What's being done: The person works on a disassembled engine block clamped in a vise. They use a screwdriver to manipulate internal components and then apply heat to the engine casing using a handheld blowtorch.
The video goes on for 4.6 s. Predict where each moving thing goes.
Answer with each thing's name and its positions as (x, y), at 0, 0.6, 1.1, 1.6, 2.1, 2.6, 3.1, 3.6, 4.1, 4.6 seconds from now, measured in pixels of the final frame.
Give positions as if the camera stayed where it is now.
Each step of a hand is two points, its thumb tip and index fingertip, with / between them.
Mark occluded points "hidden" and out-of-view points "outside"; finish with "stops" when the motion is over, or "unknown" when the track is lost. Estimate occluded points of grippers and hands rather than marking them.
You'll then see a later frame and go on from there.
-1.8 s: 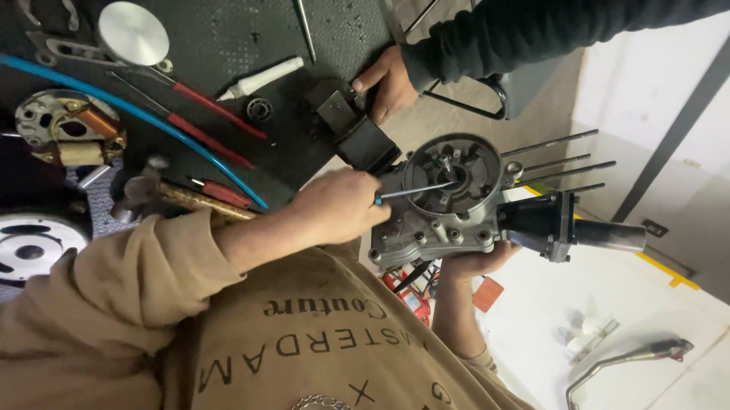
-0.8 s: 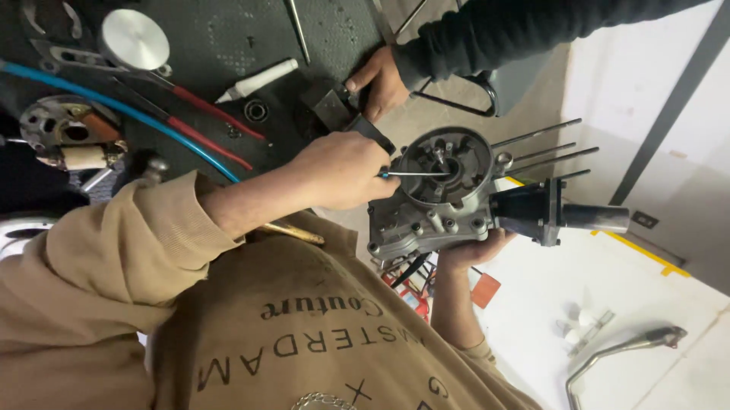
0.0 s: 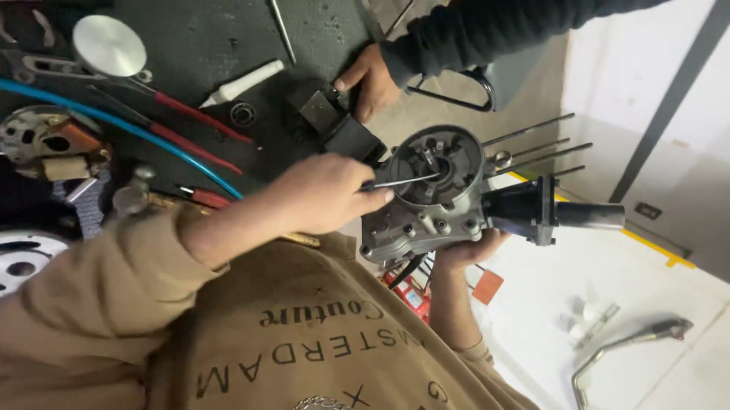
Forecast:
blue-handled screwdriver: (389, 183) (385, 193) (220, 155) outside outside stops
blowtorch with orange gas canister: hidden hidden outside outside outside outside outside outside outside (211, 385)
left hand: (391, 196)/(369, 194) (388, 221)/(377, 227) (222, 212)/(205, 201) (93, 218)/outside (311, 291)/(308, 272) outside (299, 300)/(294, 271) (165, 366)/(148, 358) outside (226, 339)/(197, 321)
right hand: (495, 231)/(513, 201) (493, 236)/(501, 221) (499, 220)/(525, 196) (495, 208)/(502, 201) (502, 278)/(501, 267) (311, 397)/(312, 377) (405, 396)/(397, 380) (363, 356)/(371, 346) (290, 389)/(301, 371) outside/(245, 388)

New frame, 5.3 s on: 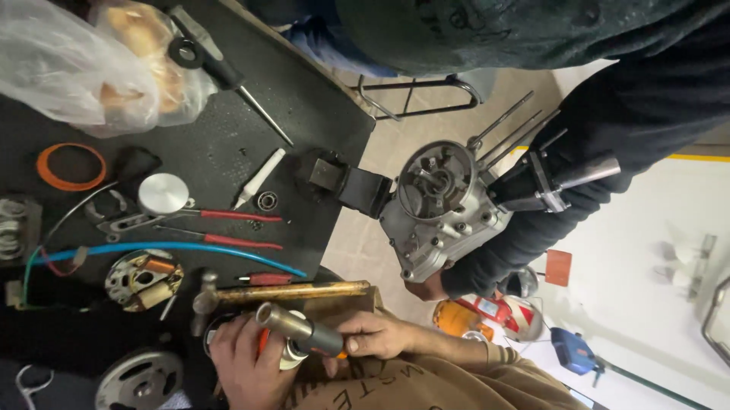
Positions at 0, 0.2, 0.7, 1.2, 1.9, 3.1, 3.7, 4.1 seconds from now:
blowtorch with orange gas canister: (282, 339) (279, 337) (279, 335) (279, 335) (279, 339) outside outside outside
left hand: (297, 333)/(280, 320) (291, 326)/(278, 318) (292, 330)/(279, 317) (293, 332)/(278, 319) (295, 333)/(277, 320) (350, 396)/(356, 393) (371, 409)/outside outside
right hand: (350, 346)/(320, 357) (348, 344)/(316, 358) (347, 343)/(322, 359) (349, 343)/(326, 363) (347, 349)/(319, 363) (396, 409)/(377, 403) (392, 401)/(401, 387) outside/(409, 402)

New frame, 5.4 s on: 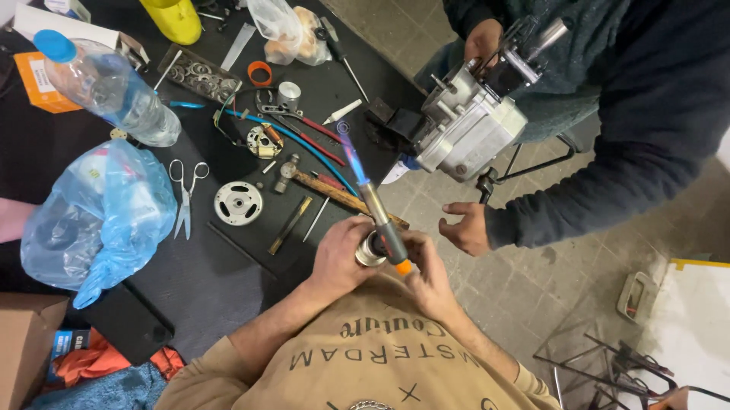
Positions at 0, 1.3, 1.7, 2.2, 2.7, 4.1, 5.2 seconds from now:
blowtorch with orange gas canister: (378, 247) (381, 248) (380, 248) (380, 249) (379, 251) (366, 229) (374, 219)
left hand: (382, 261)/(371, 224) (386, 261)/(378, 228) (386, 259)/(378, 227) (386, 260)/(379, 228) (385, 261)/(378, 228) (379, 259)/(366, 206) (386, 243)/(373, 197)
right hand: (404, 278)/(398, 239) (401, 274)/(395, 279) (396, 276)/(396, 270) (395, 277)/(397, 266) (395, 280)/(398, 268) (357, 258)/(366, 214) (367, 250)/(375, 206)

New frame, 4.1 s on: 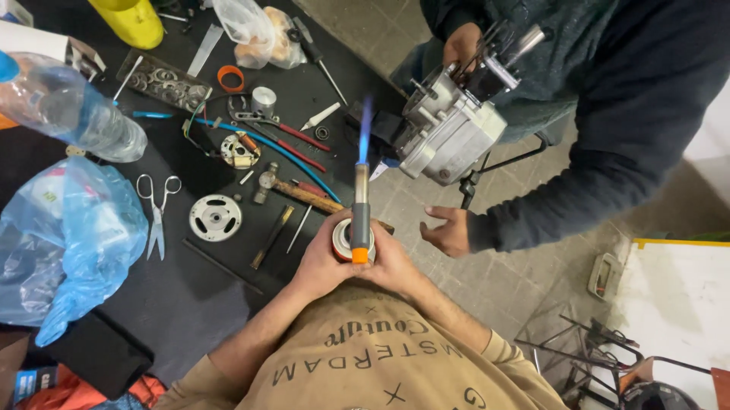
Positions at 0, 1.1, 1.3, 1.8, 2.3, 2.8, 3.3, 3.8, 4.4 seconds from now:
blowtorch with orange gas canister: (354, 238) (361, 228) (361, 228) (365, 224) (365, 215) (367, 205) (362, 198) (377, 174) (378, 170)
left hand: (369, 268)/(352, 215) (375, 252)/(359, 206) (377, 252)/(359, 206) (380, 248)/(363, 202) (356, 275)/(338, 201) (362, 264)/(350, 217) (360, 260)/(350, 207) (347, 240)/(338, 202) (333, 240)/(331, 227)
right hand: (346, 268)/(353, 223) (356, 259)/(361, 214) (356, 259)/(362, 215) (358, 257)/(366, 209) (353, 245)/(367, 198) (351, 238)/(367, 190) (346, 223)/(371, 178) (360, 199)/(382, 166) (359, 195)/(383, 161)

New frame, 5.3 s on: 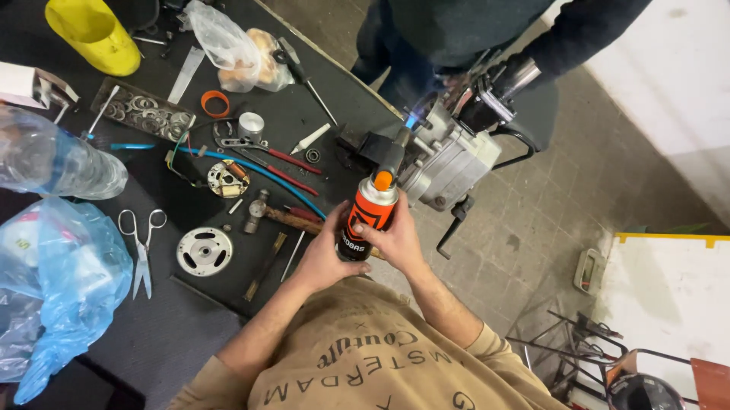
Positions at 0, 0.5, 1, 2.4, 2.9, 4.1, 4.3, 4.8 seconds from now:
blowtorch with orange gas canister: (376, 198) (380, 198) (376, 193) (376, 195) (376, 190) (374, 183) (373, 186) (368, 192)
left hand: (368, 269)/(343, 201) (374, 248)/(356, 190) (370, 242)/(355, 186) (370, 239)/(356, 185) (378, 218)/(367, 162) (392, 184)/(379, 159) (390, 186)/(379, 164) (384, 192)/(372, 169)

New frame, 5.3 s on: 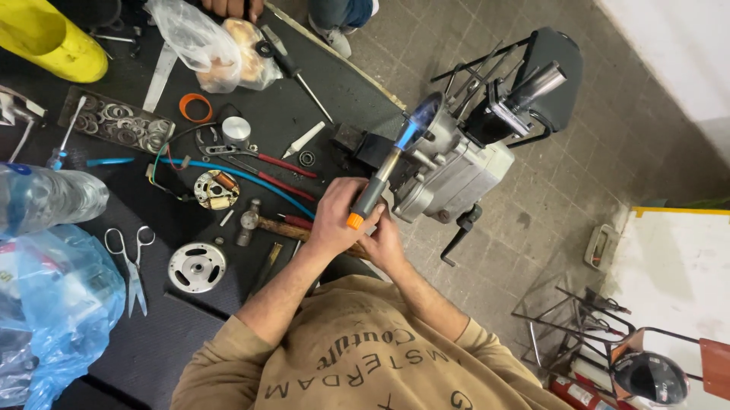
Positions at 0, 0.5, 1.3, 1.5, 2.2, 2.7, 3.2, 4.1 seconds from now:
left hand: (380, 207)/(368, 187) (378, 203)/(367, 185) (374, 217)/(354, 174) (374, 215)/(353, 174) (373, 214)/(353, 172) (370, 217)/(351, 176) stops
right hand: (353, 228)/(365, 200) (351, 222)/(362, 198) (351, 215)/(369, 181) (351, 214)/(368, 183) (350, 213)/(367, 183) (350, 214)/(365, 184) (348, 214)/(363, 187) (502, 222)/(497, 216)

